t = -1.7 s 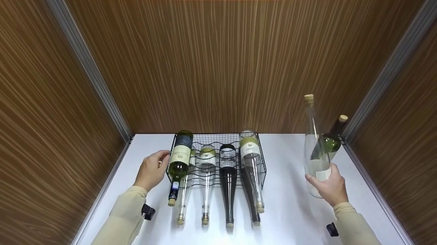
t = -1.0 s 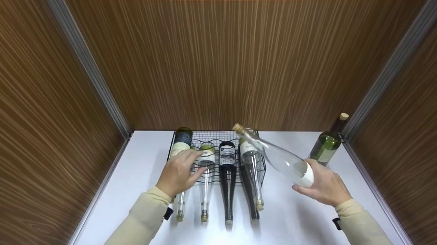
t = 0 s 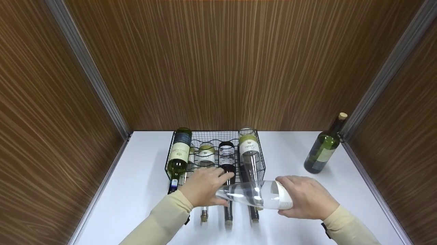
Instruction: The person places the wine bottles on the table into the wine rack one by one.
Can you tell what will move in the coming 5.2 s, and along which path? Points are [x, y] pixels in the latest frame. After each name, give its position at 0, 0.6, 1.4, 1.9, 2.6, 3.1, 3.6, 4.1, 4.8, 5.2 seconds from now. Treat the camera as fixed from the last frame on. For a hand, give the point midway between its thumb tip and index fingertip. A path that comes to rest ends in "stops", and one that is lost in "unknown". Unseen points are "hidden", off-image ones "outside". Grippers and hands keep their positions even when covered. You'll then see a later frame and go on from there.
clear wine bottle with white and yellow label: [257, 195] [256, 195] [256, 175] [237, 153] [228, 153] [224, 158] stops
left hand: [235, 187] [235, 195] [233, 189] [226, 178] [230, 177] [230, 175] [234, 176] [235, 178] [233, 181] [233, 185]
right hand: [282, 194] [281, 194] [283, 167] [287, 152] [269, 156] [265, 158] stops

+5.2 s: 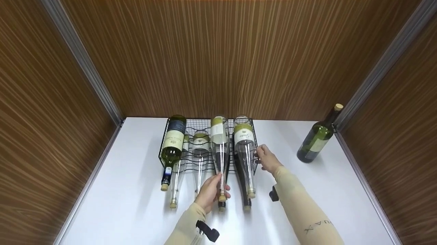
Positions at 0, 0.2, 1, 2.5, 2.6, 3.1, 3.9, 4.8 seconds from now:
left hand: [226, 174] [227, 175] [227, 173] [225, 175] [225, 175] [226, 174] [225, 175] [188, 152]

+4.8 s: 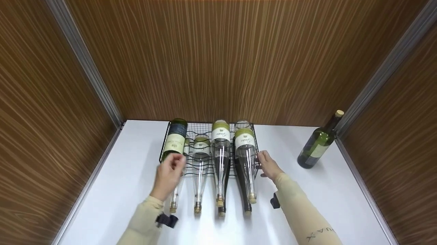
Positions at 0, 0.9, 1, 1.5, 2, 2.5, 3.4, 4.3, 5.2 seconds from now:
green wine bottle with cream and dark label: [318, 144] [318, 144] [318, 144] [318, 144] [318, 144] [318, 144] [319, 143] [317, 144] [312, 155]
left hand: [190, 156] [165, 144] [167, 145] [168, 150] stops
right hand: [260, 152] [261, 152] [261, 152] [261, 151] [264, 151] [300, 152] [337, 128] [328, 125] [321, 135]

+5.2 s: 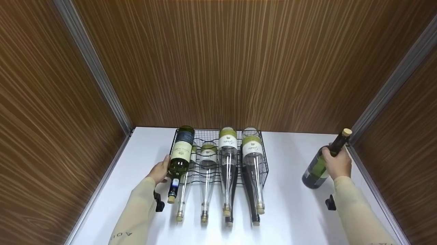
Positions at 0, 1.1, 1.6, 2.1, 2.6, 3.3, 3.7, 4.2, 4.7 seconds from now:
green wine bottle with cream and dark label: [323, 164] [319, 184] [318, 184] [317, 184] [317, 186] [320, 191] [318, 196] [301, 196] [282, 199]
left hand: [175, 160] [175, 160] [175, 160] [174, 160] [167, 156] [193, 152] [218, 161] [254, 181] [272, 195]
right hand: [332, 143] [328, 166] [323, 173] [317, 177] [318, 178] [319, 183] [312, 190] [295, 196] [275, 201]

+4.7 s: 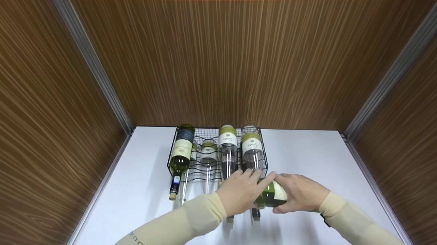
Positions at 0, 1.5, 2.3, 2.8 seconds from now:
green wine bottle with cream and dark label: [281, 193] [254, 173] [225, 151] hidden
left hand: [271, 189] [242, 171] [222, 168] unknown
right hand: [274, 195] [275, 166] [287, 148] unknown

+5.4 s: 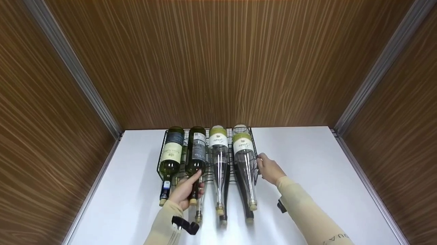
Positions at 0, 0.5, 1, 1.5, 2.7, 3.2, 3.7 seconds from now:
left hand: [205, 173] [201, 181] stops

